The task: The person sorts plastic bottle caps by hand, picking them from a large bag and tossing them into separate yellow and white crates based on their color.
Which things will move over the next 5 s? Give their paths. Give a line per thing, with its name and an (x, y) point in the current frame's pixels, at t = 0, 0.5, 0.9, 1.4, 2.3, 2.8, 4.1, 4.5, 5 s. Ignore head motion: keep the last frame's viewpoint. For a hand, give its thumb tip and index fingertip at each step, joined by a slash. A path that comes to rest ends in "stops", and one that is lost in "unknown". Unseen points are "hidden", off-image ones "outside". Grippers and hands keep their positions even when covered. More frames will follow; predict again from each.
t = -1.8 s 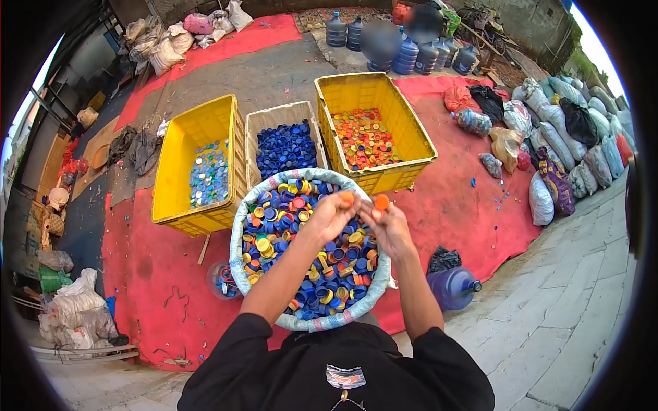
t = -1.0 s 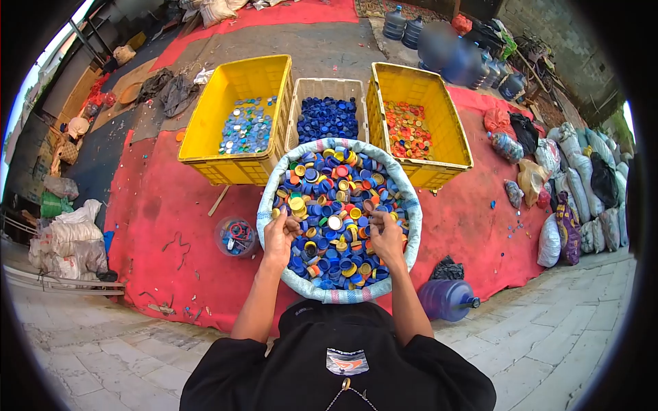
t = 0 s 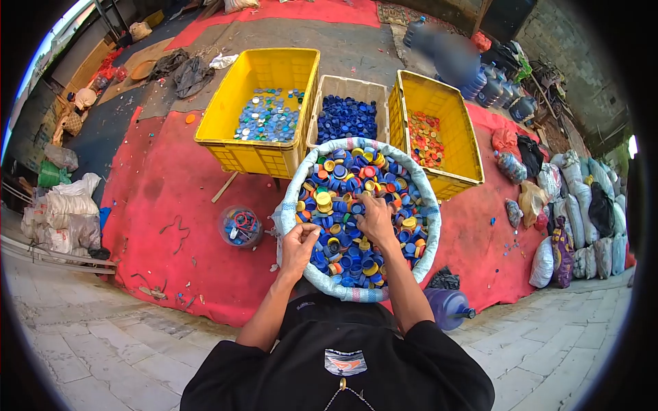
bunch of dark blue bottle caps: hidden (388, 240) (384, 256) (379, 254) (385, 246) (388, 242) (393, 244) (381, 229) hidden
bunch of dark blue bottle caps: hidden hidden hidden hidden hidden hidden (352, 229) (348, 214) hidden
left hand: (318, 229)/(318, 229) (338, 211)/(341, 190) (344, 213)/(351, 195) (345, 197)/(347, 191) (314, 224)/(312, 218) (354, 255)/(346, 236) (349, 236)/(356, 218) (346, 221)/(354, 204) (319, 151)/(325, 151)
right hand: (359, 218)/(360, 196) (399, 234)/(387, 218) (396, 246)/(386, 233) (389, 244)/(380, 231) (341, 223)/(344, 206) (389, 224)/(388, 213) (399, 256)/(388, 223) (382, 240)/(376, 214) (395, 166)/(395, 157)

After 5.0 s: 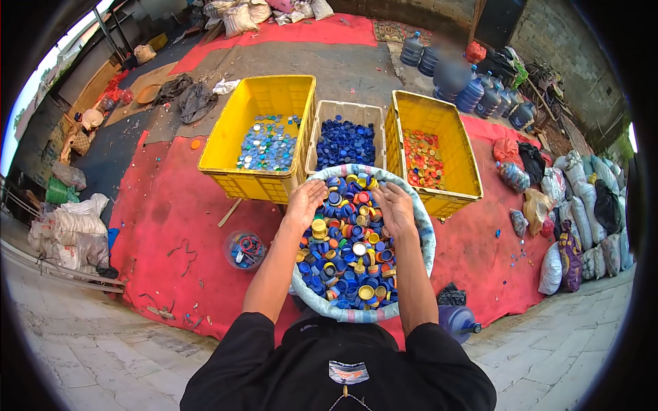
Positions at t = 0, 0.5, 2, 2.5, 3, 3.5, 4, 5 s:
light blue bottle cap: hidden hidden hidden hidden hidden hidden (360, 267) (378, 278)
left hand: (311, 180)/(318, 180) (298, 240)/(300, 239) (330, 284)/(328, 278) (334, 283)/(328, 278) (315, 255)/(311, 253) (295, 249)/(293, 244) (316, 247)/(306, 243) (327, 239)/(330, 238)
right hand: (384, 192)/(386, 182) (376, 256)/(378, 246) (375, 271)/(378, 261) (352, 289)/(354, 276) (333, 295)/(335, 285) (333, 296)/(337, 289) (363, 271)/(364, 268) (385, 269)/(380, 265)

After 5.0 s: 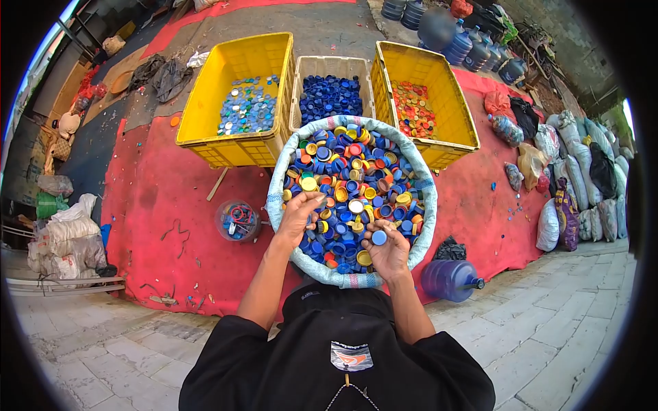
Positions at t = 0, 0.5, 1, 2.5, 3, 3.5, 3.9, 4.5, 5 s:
bunch of yellow bottle caps: (308, 184) (308, 184) (308, 184) (308, 184) (308, 184) (308, 184) (309, 181) (281, 229) (301, 259)
left hand: (320, 198)/(323, 197) (311, 220)/(325, 212) (320, 233)/(327, 210) (219, 149)/(224, 146) (275, 205)/(268, 198) (315, 190)/(303, 173) (317, 182)/(303, 169) (267, 215)/(281, 213) (313, 238)/(313, 237)
right hand: (387, 227)/(380, 222) (393, 167)/(398, 155) (400, 161)/(401, 152) (246, 145)/(263, 133) (306, 256)/(299, 233) (367, 245)/(366, 229) (371, 244)/(369, 229) (315, 204)/(322, 185) (318, 192)/(327, 172)

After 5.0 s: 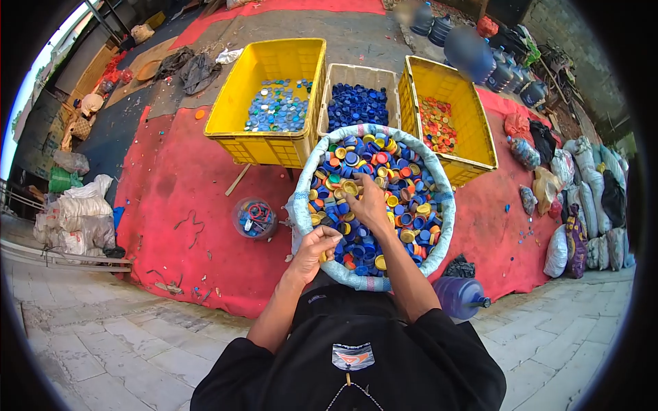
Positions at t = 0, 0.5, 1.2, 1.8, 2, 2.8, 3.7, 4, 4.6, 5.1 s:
bunch of yellow bottle caps: (324, 256) (345, 251) (374, 243) (356, 245) (362, 239) (431, 203) hidden hidden hidden hidden
bunch of yellow bottle caps: (351, 189) (433, 238) (438, 231) hidden hidden (460, 226) hidden hidden hidden hidden
left hand: (338, 237)/(338, 236) (390, 274)/(381, 249) (385, 246)/(380, 236) (360, 235)/(362, 231) (359, 239)/(368, 224) (438, 204)/(441, 196) (377, 155)/(382, 154) (344, 209)/(344, 204) (327, 234)/(325, 229) (356, 244)/(350, 233)
right hand: (345, 194)/(356, 175) (443, 240)/(436, 220) (415, 241)/(426, 235) (403, 233)/(421, 229) (412, 229)/(428, 221) (460, 241)/(462, 213) (467, 190)/(467, 181) (425, 211)/(428, 197) (377, 198)/(376, 182) (394, 189)/(397, 182)

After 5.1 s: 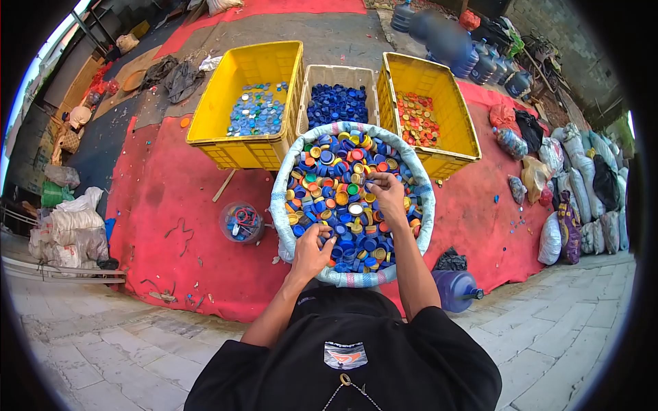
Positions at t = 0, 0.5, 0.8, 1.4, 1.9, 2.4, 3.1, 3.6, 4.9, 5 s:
bunch of dark blue bottle caps: hidden (402, 240) (387, 247) hidden hidden hidden (390, 237) (383, 229) hidden hidden
bunch of dark blue bottle caps: hidden hidden hidden hidden (270, 242) hidden hidden (342, 231) hidden hidden
left hand: (332, 240)/(326, 230) (354, 241)/(337, 236) (355, 242)/(338, 232) (314, 221)/(311, 214) (263, 228)/(265, 229) (329, 240)/(320, 234) (354, 242)/(343, 225) (336, 217)/(350, 215) (288, 181)/(297, 179) (288, 194)/(294, 193)
right hand: (369, 185)/(372, 177) (415, 229)/(404, 221) (401, 233)/(392, 228) (364, 242)/(370, 233) (356, 247)/(361, 229) (366, 228)/(374, 213) (402, 240)/(390, 223) (389, 241)/(382, 215) (380, 196)/(383, 185) (377, 212)/(380, 200)

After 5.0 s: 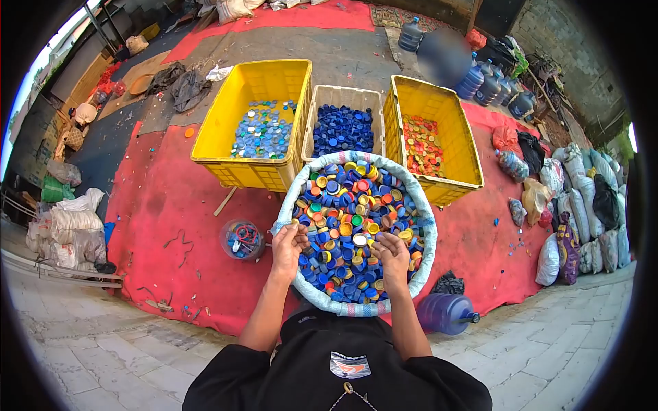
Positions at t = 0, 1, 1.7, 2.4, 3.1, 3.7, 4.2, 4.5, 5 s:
turquoise bottle cap: hidden hidden hidden hidden hidden (314, 223) (308, 274) (308, 275) hidden
left hand: (294, 226)/(300, 225) (288, 261)/(291, 262) (286, 254)/(288, 253) (320, 199)/(317, 185) (322, 201)/(318, 191) (309, 217)/(316, 208) (311, 255)/(316, 256) (311, 258)/(315, 257) (313, 243)/(311, 245)
right hand: (381, 246)/(383, 234) (325, 209)/(326, 197) (331, 211)/(332, 191) (381, 260)/(378, 247) (383, 265)/(380, 253) (373, 233)/(376, 240) (328, 169)/(341, 157) (329, 174)/(336, 164) (343, 214)/(359, 190)

